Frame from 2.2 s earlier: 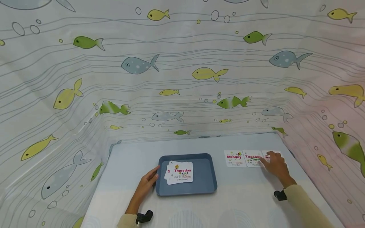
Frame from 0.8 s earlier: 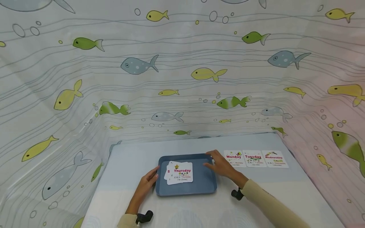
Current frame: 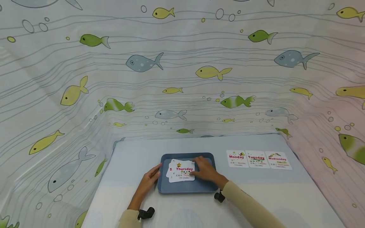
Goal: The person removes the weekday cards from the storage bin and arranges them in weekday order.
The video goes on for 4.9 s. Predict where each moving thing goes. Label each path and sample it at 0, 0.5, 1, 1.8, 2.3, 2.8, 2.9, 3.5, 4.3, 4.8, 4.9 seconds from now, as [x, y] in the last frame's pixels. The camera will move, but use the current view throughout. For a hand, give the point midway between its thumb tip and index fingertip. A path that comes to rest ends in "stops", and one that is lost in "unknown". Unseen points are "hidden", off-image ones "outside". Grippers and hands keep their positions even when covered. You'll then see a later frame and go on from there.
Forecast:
Thursday flashcard: [185, 170] [185, 171] [185, 171] [183, 171] [186, 170] [198, 165] [201, 165] [219, 167] [240, 178] stops
right hand: [187, 168] [185, 170] [184, 171] [184, 167] [188, 163] [201, 159] [203, 159] [222, 161] [242, 170] [243, 173] [243, 173]

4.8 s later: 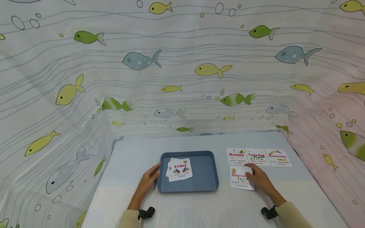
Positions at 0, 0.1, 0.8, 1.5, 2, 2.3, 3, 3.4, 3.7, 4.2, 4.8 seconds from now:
right hand: [244, 171] [243, 171] [239, 175] [239, 176] [239, 176] [239, 177] [236, 174] [226, 167] [213, 164] [195, 164] [181, 165]

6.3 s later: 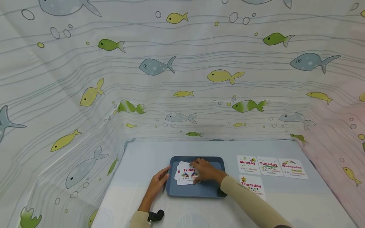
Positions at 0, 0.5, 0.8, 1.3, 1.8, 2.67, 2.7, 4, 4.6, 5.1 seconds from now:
Friday flashcard: [189, 174] [190, 172] [191, 171] [199, 168] [228, 170] [278, 187] stops
right hand: [188, 175] [189, 168] [189, 165] [200, 161] [229, 162] [278, 178] [279, 178] [276, 184] [275, 185] [273, 188]

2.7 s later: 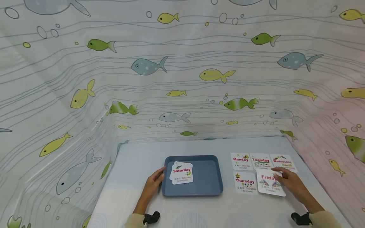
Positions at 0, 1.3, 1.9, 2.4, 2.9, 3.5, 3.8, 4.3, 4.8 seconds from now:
right hand: [271, 173] [268, 179] [267, 180] [265, 183] [265, 185] [265, 184] [266, 179] [239, 166] [204, 164]

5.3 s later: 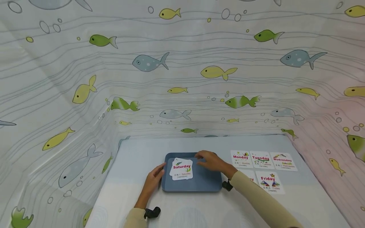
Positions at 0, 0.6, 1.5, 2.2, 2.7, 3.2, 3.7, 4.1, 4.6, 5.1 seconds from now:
Saturday flashcard: [182, 169] [182, 169] [182, 169] [181, 168] [184, 163] [201, 162] [213, 163] [221, 164] [237, 167] [263, 174]
right hand: [193, 162] [183, 167] [181, 171] [179, 165] [183, 157] [200, 156] [212, 157] [221, 158] [239, 160] [265, 168]

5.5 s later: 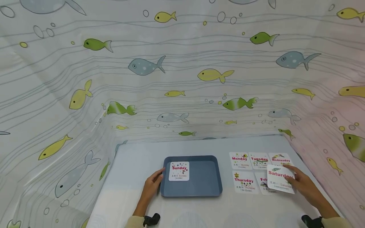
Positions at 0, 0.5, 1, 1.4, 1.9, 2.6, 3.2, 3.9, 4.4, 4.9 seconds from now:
Saturday flashcard: [281, 179] [293, 184] stops
right hand: [283, 172] [296, 176] [294, 180] [292, 179] [290, 182] [289, 182] unknown

